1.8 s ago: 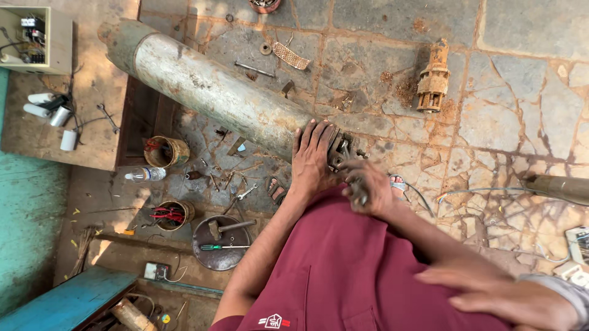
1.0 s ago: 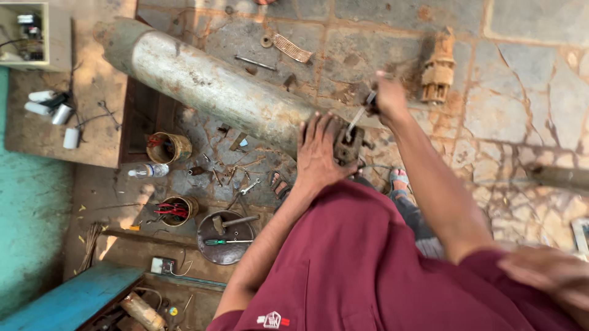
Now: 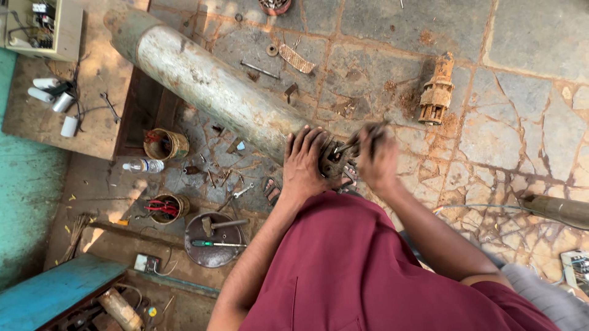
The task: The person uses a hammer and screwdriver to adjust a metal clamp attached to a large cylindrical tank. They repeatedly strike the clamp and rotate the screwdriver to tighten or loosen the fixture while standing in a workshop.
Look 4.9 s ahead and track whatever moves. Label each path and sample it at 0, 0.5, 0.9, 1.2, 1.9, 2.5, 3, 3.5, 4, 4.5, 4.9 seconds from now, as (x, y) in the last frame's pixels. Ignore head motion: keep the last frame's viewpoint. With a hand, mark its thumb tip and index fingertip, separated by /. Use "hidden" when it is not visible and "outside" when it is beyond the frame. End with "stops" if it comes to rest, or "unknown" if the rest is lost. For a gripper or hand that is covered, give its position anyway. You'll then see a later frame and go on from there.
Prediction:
large cylindrical metal tank (pump motor): (221, 94) (219, 92) (219, 96) (220, 101) (227, 89) (230, 86) (222, 98) (232, 93) (233, 99) (254, 111) (235, 104)
long-shafted metal wrench tool: (357, 141) (337, 184) (344, 178) (349, 176) (371, 137) (375, 112) (367, 139) (381, 108) (422, 97) (426, 162) (396, 160)
left hand: (345, 179)/(324, 130) (335, 177)/(323, 129) (338, 172)/(327, 128) (344, 171)/(327, 129) (346, 177)/(330, 125) (350, 173)/(332, 123) (346, 174)/(330, 125) (348, 173)/(333, 123) (313, 167)/(297, 150) (315, 165)/(336, 154) (286, 170)/(308, 160)
right hand: (363, 131)/(359, 138) (329, 193)/(334, 187) (344, 191)/(338, 185) (341, 168)/(348, 165) (390, 126)/(388, 129) (395, 64)/(392, 72) (391, 113)/(385, 129) (407, 66)/(402, 73) (430, 72)/(425, 79) (347, 168)/(351, 150) (331, 190)/(331, 173)

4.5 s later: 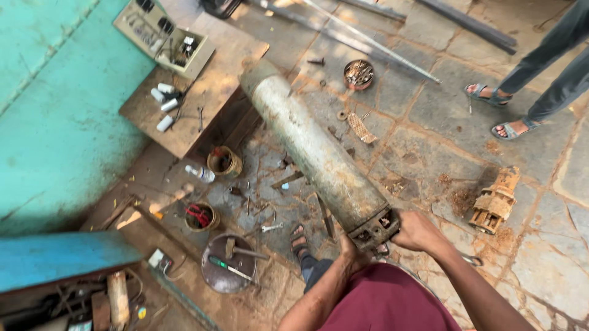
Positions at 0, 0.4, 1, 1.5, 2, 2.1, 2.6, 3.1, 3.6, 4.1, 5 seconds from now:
large cylindrical metal tank (pump motor): (315, 154) (302, 143) (293, 148) (295, 126) (299, 123) (295, 130) (294, 132) (296, 126) (296, 129) (300, 129) (307, 129)
long-shafted metal wrench tool: (467, 258) (435, 245) (396, 229) (369, 218) (461, 244) (449, 269) (426, 272) (463, 237) (444, 225) (438, 224) (423, 187)
left hand: (351, 222)/(374, 219) (322, 216)/(345, 214) (289, 228)/(311, 227) (298, 212)/(300, 209) (371, 209)/(378, 199) (370, 206)/(376, 197) (377, 206)/(385, 192) (381, 205)/(389, 194) (379, 205)/(384, 196) (377, 203)/(386, 195) (388, 226)/(380, 183)
right hand: (383, 234)/(392, 219) (362, 249)/(365, 234) (332, 254)/(331, 245) (363, 232)/(366, 214) (497, 230)/(469, 241) (507, 236)/(480, 245) (463, 243)/(438, 252) (486, 249)/(495, 241) (480, 228)/(460, 226) (477, 230)/(461, 225) (457, 165)/(440, 173)

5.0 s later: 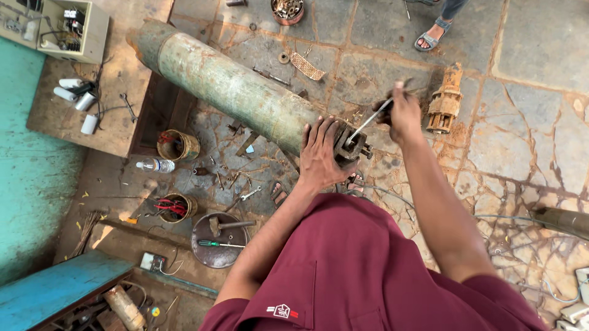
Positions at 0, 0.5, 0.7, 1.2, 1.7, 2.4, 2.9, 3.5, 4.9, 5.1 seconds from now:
large cylindrical metal tank (pump motor): (244, 94) (239, 93) (240, 94) (240, 96) (238, 103) (239, 96) (238, 94) (242, 110) (242, 94) (247, 97)
long-shafted metal wrench tool: (375, 115) (361, 165) (374, 118) (359, 166) (372, 135) (366, 134) (363, 161) (405, 141) (362, 138) (374, 108)
right hand: (399, 82)/(386, 96) (360, 164)/(361, 164) (393, 91)/(382, 104) (355, 167)/(346, 164) (396, 109)/(386, 119) (382, 116)/(370, 124) (361, 154)/(362, 160) (436, 79)/(416, 90) (370, 127)/(367, 130) (380, 55)/(377, 63)

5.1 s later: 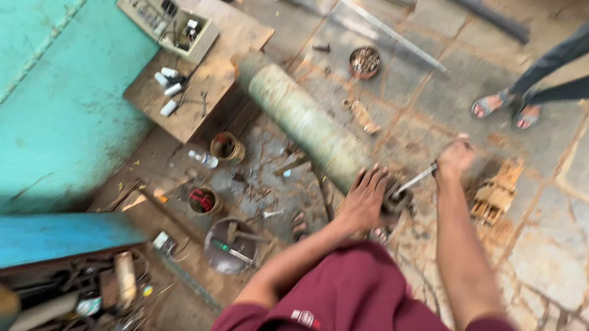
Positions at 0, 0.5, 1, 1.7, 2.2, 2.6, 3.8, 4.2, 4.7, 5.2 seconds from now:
large cylindrical metal tank (pump motor): (311, 129) (299, 123) (308, 115) (304, 129) (299, 134) (299, 139) (296, 135) (299, 137) (299, 144) (295, 136)
long-shafted metal wrench tool: (423, 175) (417, 209) (415, 195) (432, 204) (395, 215) (396, 221) (395, 215) (419, 164) (398, 230) (401, 213)
left hand: (394, 220)/(386, 177) (396, 215)/(383, 171) (396, 212)/(386, 166) (398, 211)/(388, 168) (401, 211)/(385, 168) (397, 206)/(380, 171) (400, 208)/(382, 167) (399, 209)/(387, 166) (381, 196)/(383, 171) (384, 175)/(383, 166)
right hand: (444, 129)/(439, 136) (461, 206)/(449, 221) (428, 183)/(425, 198) (485, 195)/(471, 208) (380, 229)/(381, 243) (403, 200)/(401, 216) (403, 228)/(396, 226) (485, 117)/(475, 120) (403, 234)/(404, 244) (410, 244)/(398, 236)

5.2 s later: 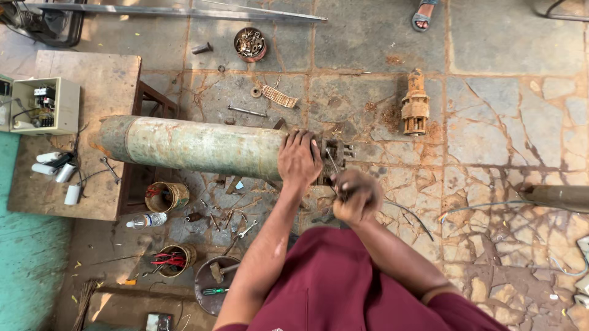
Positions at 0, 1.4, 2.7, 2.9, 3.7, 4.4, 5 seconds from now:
large cylindrical metal tank (pump motor): (214, 149) (214, 160) (221, 157) (231, 153) (222, 142) (215, 155) (211, 152)
long-shafted metal wrench tool: (337, 173) (338, 172) (359, 151) (360, 145) (370, 131) (351, 170) (346, 152)
left hand: (313, 143)/(309, 134) (309, 142)/(306, 133) (321, 145)/(314, 135) (325, 140)/(320, 133) (331, 152)/(317, 150) (320, 149)/(317, 140) (321, 138)/(316, 126)
right hand: (356, 195)/(344, 193) (340, 190)/(339, 195) (379, 127)/(374, 125) (367, 129)/(370, 143) (391, 80)/(388, 93) (353, 166)/(354, 176) (361, 150)/(363, 172)

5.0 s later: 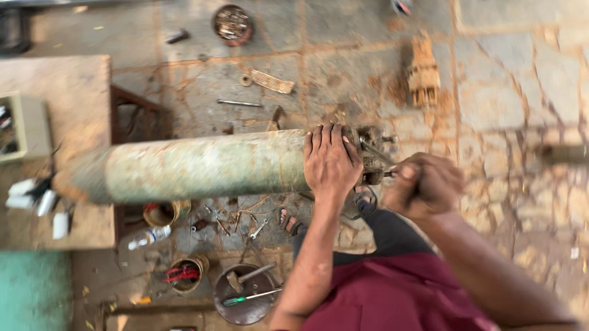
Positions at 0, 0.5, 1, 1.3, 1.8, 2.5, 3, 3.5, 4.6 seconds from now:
large cylindrical metal tank (pump motor): (216, 165) (231, 160) (248, 167) (250, 157) (248, 155) (252, 150) (257, 155) (256, 153) (253, 158)
long-shafted metal wrench tool: (388, 161) (378, 115) (351, 85) (364, 91) (365, 98) (366, 102) (373, 117) (375, 127) (458, 192)
left hand: (345, 135)/(336, 121) (359, 154)/(351, 142) (364, 179)/(364, 168) (359, 180)/(361, 169) (354, 184)/(354, 175) (352, 185)/(354, 176) (328, 204)/(328, 195) (329, 191)/(345, 182) (372, 175)/(374, 156)
right hand: (413, 160)/(411, 183) (378, 45)/(387, 51) (350, 39)/(357, 40) (368, 41)/(374, 49) (371, 50)/(382, 57) (370, 56)/(381, 62) (379, 64)/(384, 72) (379, 76)/(387, 84) (521, 182)/(488, 179)

